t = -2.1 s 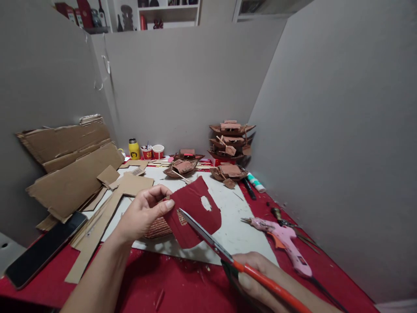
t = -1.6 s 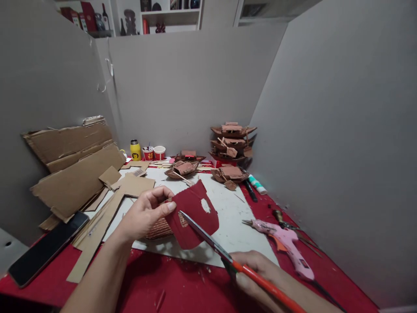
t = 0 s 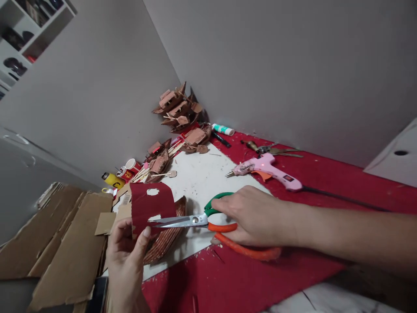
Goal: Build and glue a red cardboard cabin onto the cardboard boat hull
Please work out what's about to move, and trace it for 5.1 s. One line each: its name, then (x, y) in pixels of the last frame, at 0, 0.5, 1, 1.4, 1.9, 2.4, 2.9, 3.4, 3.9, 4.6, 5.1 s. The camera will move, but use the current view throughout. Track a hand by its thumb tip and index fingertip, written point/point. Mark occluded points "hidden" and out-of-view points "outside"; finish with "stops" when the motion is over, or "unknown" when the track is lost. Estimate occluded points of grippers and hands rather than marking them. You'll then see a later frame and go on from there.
green and orange scissors: (206, 221) (207, 225) (205, 223) (205, 225) (206, 223) (205, 223) (205, 220) (206, 222) (206, 224) (218, 246) (214, 236)
left hand: (148, 228)/(137, 222) (144, 229)/(131, 223) (147, 229)/(135, 224) (146, 228)/(131, 221) (151, 225)/(138, 220) (150, 224)/(136, 220) (152, 222)/(138, 218) (151, 223)/(135, 219) (149, 223)/(135, 222) (135, 220)/(124, 222) (155, 220)/(144, 217)
right hand: (215, 231)/(226, 219) (217, 232)/(227, 224) (213, 234)/(223, 220) (215, 240)/(226, 225) (212, 242)/(222, 223) (213, 239)/(224, 225) (212, 233)/(223, 218) (215, 231)/(225, 221) (213, 243)/(231, 234) (235, 258)/(244, 244) (226, 233)/(231, 229)

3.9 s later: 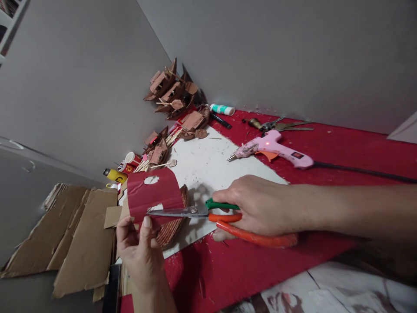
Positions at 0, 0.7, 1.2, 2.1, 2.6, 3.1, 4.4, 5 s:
red cardboard cabin piece: (154, 195) (142, 201) (154, 194) (184, 193) (189, 191) (153, 193) (213, 167) (214, 131)
green and orange scissors: (207, 211) (221, 232) (217, 222) stops
brown cardboard boat hull: (170, 228) (170, 228) (170, 228) (170, 228) (170, 228) (170, 228) (150, 219) (175, 216)
left hand: (147, 217)/(133, 218) (132, 216)/(122, 218) (153, 214)/(143, 211) (201, 221)/(194, 221) (203, 227)/(197, 230) (151, 209)/(143, 212) (140, 236)/(147, 231) (157, 212)/(158, 214)
right hand: (214, 232)/(232, 220) (237, 243)/(246, 229) (228, 219)/(233, 215) (206, 215)/(205, 217) (213, 208)/(221, 218) (217, 207)/(202, 206) (213, 169)/(209, 162) (227, 142)/(219, 144)

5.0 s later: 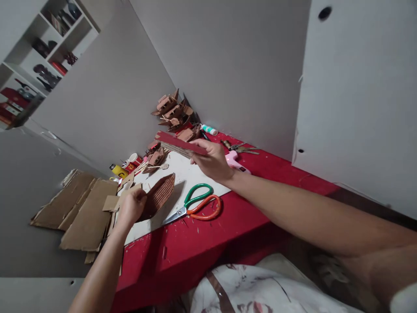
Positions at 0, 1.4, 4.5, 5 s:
red cardboard cabin piece: (180, 145) (174, 156) (178, 170) (178, 170)
green and orange scissors: (186, 210) (188, 220) (134, 223) (134, 223)
brown cardboard boat hull: (156, 197) (166, 194) stops
left hand: (146, 196)/(147, 198) (184, 227)/(187, 208) (140, 292)/(140, 303) (178, 250)/(172, 223)
right hand: (186, 152)/(184, 152) (179, 161)/(179, 165) (177, 177)/(181, 178) (179, 176)/(184, 179)

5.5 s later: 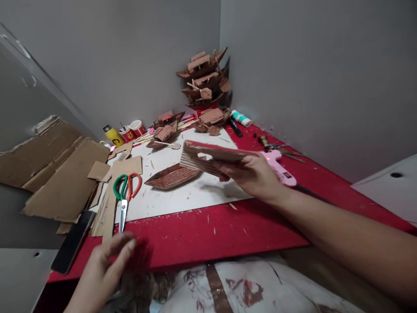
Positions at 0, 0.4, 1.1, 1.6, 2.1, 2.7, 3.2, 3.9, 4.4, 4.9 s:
red cardboard cabin piece: (210, 157) (207, 155) (197, 171) (197, 194) (200, 194) (195, 178) (196, 187) (194, 180) (196, 183) (195, 183)
brown cardboard boat hull: (174, 177) (173, 175) (183, 182) (188, 167) (192, 166) (191, 183) (186, 187) (190, 185) (181, 190) (186, 192)
left hand: (138, 244)/(138, 242) (162, 175)/(161, 172) (178, 177)/(179, 169) (175, 180)/(183, 179) (176, 188)/(186, 180) (184, 182)/(185, 184) (181, 183)/(183, 181) (183, 182)/(186, 180) (179, 182)/(186, 184) (181, 185)/(188, 188)
right hand: (213, 168)/(212, 168) (207, 165)/(210, 165) (205, 171)/(200, 172) (206, 173)/(199, 175) (206, 173)/(199, 174) (206, 171)/(206, 174) (209, 173)/(207, 173) (213, 164)/(206, 164) (204, 176)/(214, 179) (208, 184)/(209, 187)

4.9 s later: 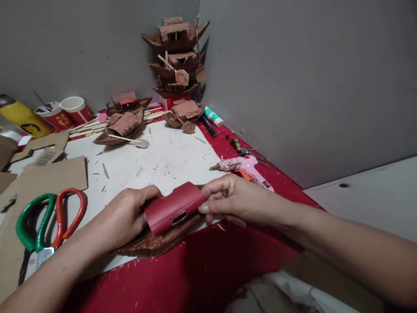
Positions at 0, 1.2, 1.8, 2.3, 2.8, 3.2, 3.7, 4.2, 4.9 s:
red cardboard cabin piece: (175, 208) (184, 220) (183, 215) (180, 209) (183, 217) (183, 218) (188, 226) (187, 229) (178, 213)
brown cardboard boat hull: (166, 236) (171, 236) (171, 235) (176, 232) (178, 234) (178, 235) (190, 218) (192, 215) (174, 230)
left hand: (153, 212)/(163, 214) (160, 215)/(166, 218) (158, 214)/(165, 217) (158, 212)/(166, 212) (157, 213)/(168, 213) (160, 215)/(173, 214) (152, 223)/(170, 209) unknown
right hand: (197, 213)/(194, 212) (203, 238)/(193, 236) (206, 223)/(197, 222) (203, 212)/(194, 215) (211, 227)/(200, 232) (210, 229)/(199, 232) (217, 225)/(216, 241) (220, 224)/(226, 241) (210, 226)/(197, 229)

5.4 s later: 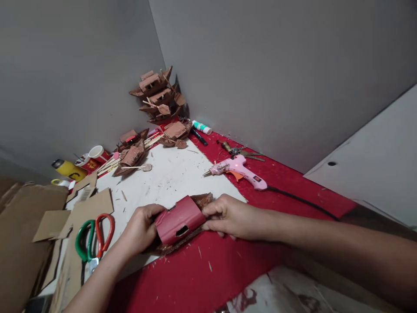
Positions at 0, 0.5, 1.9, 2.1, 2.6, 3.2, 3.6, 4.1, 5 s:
left hand: (162, 220)/(174, 221) (158, 225)/(169, 219) (157, 233)/(166, 233) (157, 232)/(168, 231) (160, 227)/(169, 224) (165, 226)/(173, 225) (164, 221)/(171, 220) (144, 229)/(142, 219) (166, 239)/(160, 241)
right hand: (207, 228)/(198, 232) (205, 230)/(199, 234) (201, 236)/(200, 237) (202, 235)/(198, 237) (205, 231)/(198, 235) (206, 229)/(198, 233) (208, 224)/(199, 230) (209, 224)/(198, 229) (200, 222)/(213, 232)

